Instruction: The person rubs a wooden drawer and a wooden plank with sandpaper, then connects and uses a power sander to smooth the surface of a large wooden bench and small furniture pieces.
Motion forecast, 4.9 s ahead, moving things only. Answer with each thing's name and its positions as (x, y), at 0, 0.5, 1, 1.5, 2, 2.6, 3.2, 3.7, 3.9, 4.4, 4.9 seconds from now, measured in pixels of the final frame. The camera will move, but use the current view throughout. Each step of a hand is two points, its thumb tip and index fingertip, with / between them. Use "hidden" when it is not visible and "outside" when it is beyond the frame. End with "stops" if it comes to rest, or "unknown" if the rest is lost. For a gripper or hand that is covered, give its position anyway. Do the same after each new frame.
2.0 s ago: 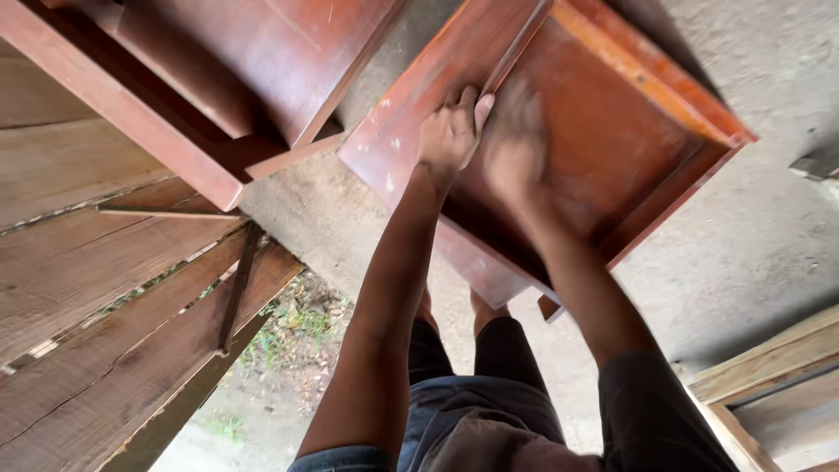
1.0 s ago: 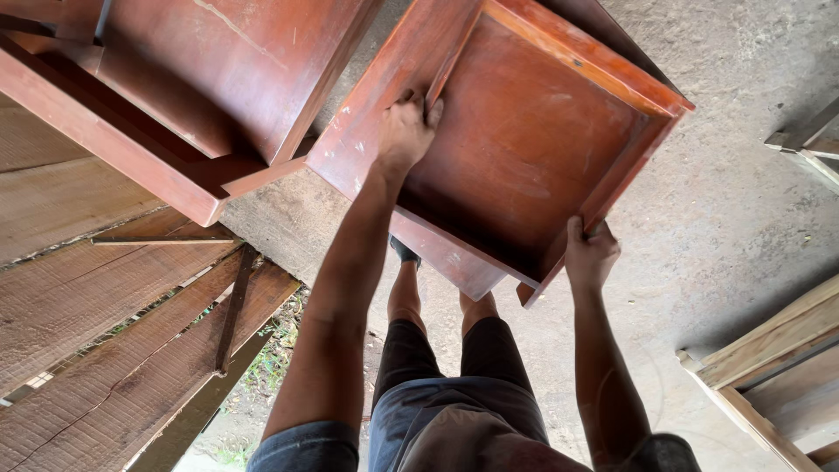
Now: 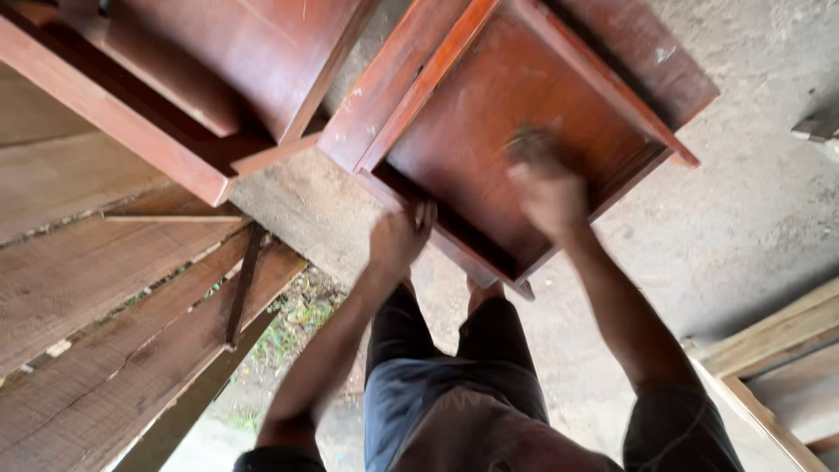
reddish wooden drawer: (518, 142) (525, 140) (531, 129) (540, 137) (528, 131) (537, 132) (528, 126) (529, 128) (530, 123) (526, 133) (533, 130)
folded sandpaper pad: (527, 144) (426, 158) (456, 114) (515, 38) (488, 53) (486, 135) (447, 127) (579, 142) (555, 171) (600, 137) (447, 128)
left hand: (430, 210)/(420, 218) (434, 69)/(426, 56) (435, 66)/(427, 64) (448, 76)/(438, 44) (450, 63)/(435, 34) (453, 62)/(437, 29) (454, 63)/(442, 33) (444, 74)/(457, 28) (444, 72)/(459, 23) (443, 77)/(457, 29) (448, 69)/(459, 23)
right hand: (521, 177)/(525, 156) (419, 176)/(413, 154) (446, 144)/(440, 126) (493, 47)/(512, 13) (495, 67)/(504, 48) (521, 124)/(541, 108) (470, 121)/(497, 104) (552, 156)/(589, 151) (526, 162)/(578, 166) (573, 129)/(625, 129) (516, 123)/(543, 102)

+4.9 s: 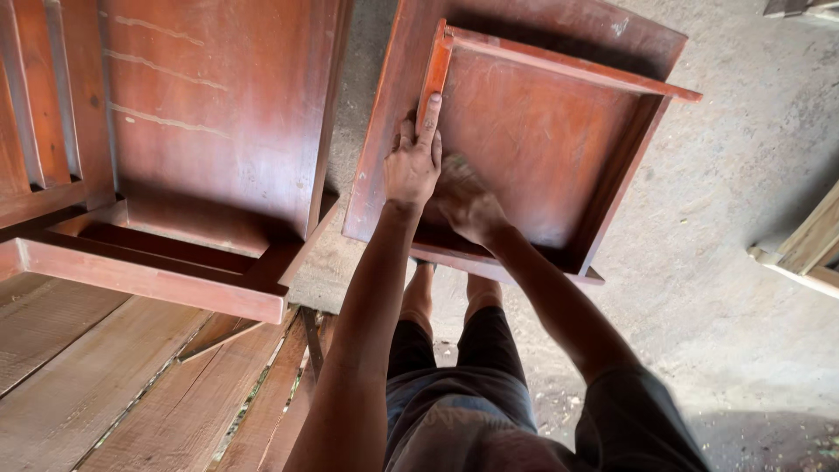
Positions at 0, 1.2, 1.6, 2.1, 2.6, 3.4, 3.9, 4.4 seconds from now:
folded sandpaper pad: (454, 173) (456, 48) (610, 222) (483, 211) (425, 207) (498, 245) (474, 237) (462, 236)
left hand: (437, 129)/(434, 91) (417, 123)/(417, 118) (413, 119)/(410, 109) (410, 154)/(385, 135) (393, 154)/(382, 135) (431, 156)/(396, 125) (431, 153)/(403, 126) (432, 154)/(404, 127)
right hand: (514, 144)/(531, 116) (449, 80)/(442, 100) (620, 238)/(604, 225) (487, 209)/(474, 203) (421, 208)/(415, 196) (493, 252)/(483, 245) (455, 259)/(451, 251) (469, 249)/(461, 243)

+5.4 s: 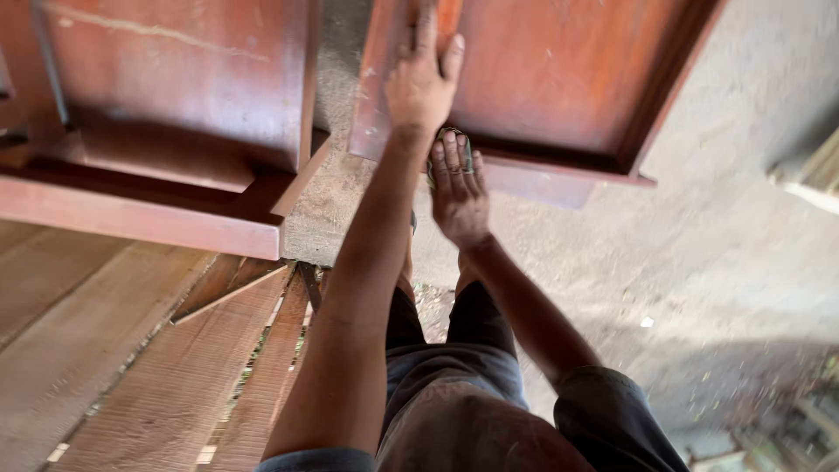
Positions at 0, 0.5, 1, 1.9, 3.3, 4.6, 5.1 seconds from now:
reddish wooden drawer: (564, 66) (543, 89) (543, 86) (559, 41) (588, 23) (561, 13) (564, 10)
folded sandpaper pad: (450, 151) (556, 162) (685, 215) (691, 54) (702, 45) outside outside
left hand: (457, 36)/outside (441, 26)/outside (439, 35)/outside (558, 141)/(560, 69) (559, 118)/(563, 54) outside outside
right hand: (448, 174)/(457, 144) (537, 187)/(541, 157) (661, 222)/(681, 203) (686, 49)/(706, 20) (675, 53)/(687, 20) outside outside

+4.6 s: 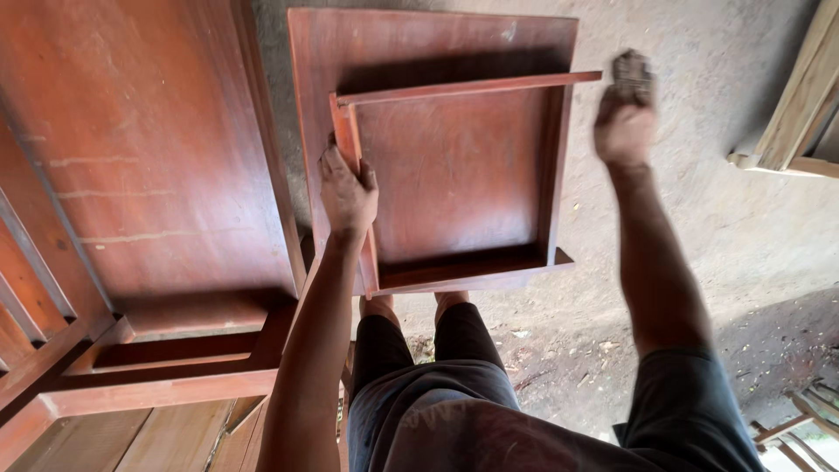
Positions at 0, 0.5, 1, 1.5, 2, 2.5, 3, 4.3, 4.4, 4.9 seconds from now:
reddish wooden drawer: (456, 184) (460, 175) (458, 174) (431, 172) (434, 164) (441, 158) (457, 173) (474, 175) (465, 177) (478, 171)
folded sandpaper pad: (632, 76) (532, 71) (541, 71) (366, 266) (358, 102) (370, 264) (383, 98) (394, 226) (380, 267) (394, 262)
left hand: (364, 162)/(330, 134) (361, 156)/(325, 128) (391, 271)/(336, 240) (371, 279)/(354, 262) (379, 280)/(360, 264) (371, 283)/(359, 264) (383, 292)/(369, 273) (353, 167)/(334, 140) (349, 163)/(330, 138) (353, 158)/(340, 135)
right hand: (621, 80)/(619, 57) (517, 96)/(523, 60) (523, 80)/(526, 43) (381, 283)/(363, 288) (365, 163)/(346, 150) (377, 243)/(359, 229) (362, 168)/(352, 143) (392, 227)/(389, 230) (396, 242)/(393, 244) (388, 259)/(392, 258)

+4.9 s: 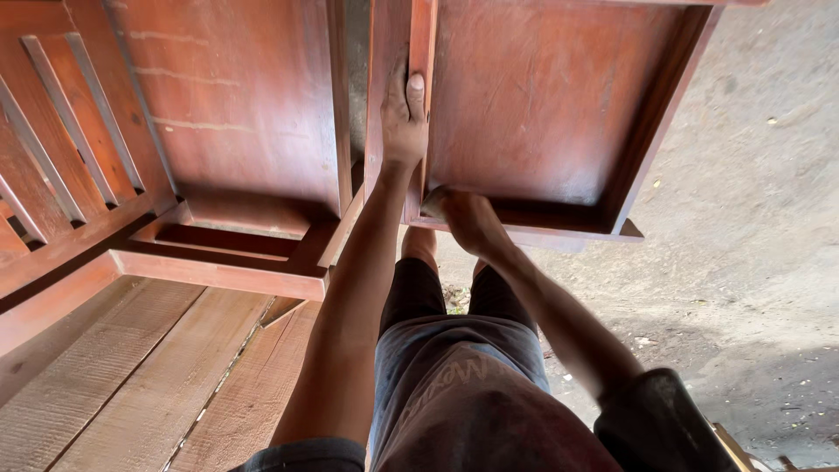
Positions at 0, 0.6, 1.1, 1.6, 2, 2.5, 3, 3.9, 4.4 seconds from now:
reddish wooden drawer: (551, 111) (539, 113) (535, 106) (538, 114) (531, 115) (538, 115) (526, 120) (530, 137) (522, 106)
folded sandpaper pad: (437, 202) (453, 134) (458, 46) (484, 32) (485, 82) (584, 63) (574, 141) (588, 228) (676, 340)
left hand: (412, 73)/(404, 47) (412, 78)/(401, 42) (433, 79)/(403, 40) (430, 92)/(399, 41) (431, 86)/(400, 36) (431, 93)/(404, 44) (424, 86)/(394, 33) (449, 133)/(437, 100) (427, 158)/(407, 142)
right hand: (430, 198)/(435, 198) (456, 145)/(444, 138) (446, 76)/(447, 42) (479, 55)/(476, 19) (545, 83)/(565, 52) (540, 74)/(583, 46) (575, 69)/(632, 41) (586, 248)/(575, 217) (688, 348)/(676, 328)

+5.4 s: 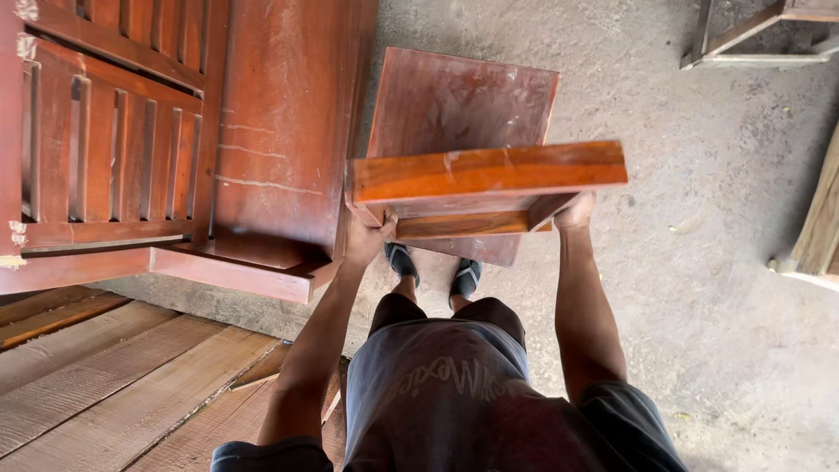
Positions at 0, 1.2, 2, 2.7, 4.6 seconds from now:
reddish wooden drawer: (482, 190) (465, 217) (450, 225) (461, 227) (461, 225)
folded sandpaper pad: hidden (367, 215) (546, 238) (609, 244) (519, 225)
left hand: (397, 219)/(388, 206) (381, 229)/(368, 185) (375, 243)/(357, 195) (376, 243)/(358, 192) (382, 241)/(362, 190)
right hand: (592, 168)/(578, 154) (355, 245)/(359, 217) (527, 246)/(541, 224) (582, 249)/(592, 221) (492, 227)/(489, 208)

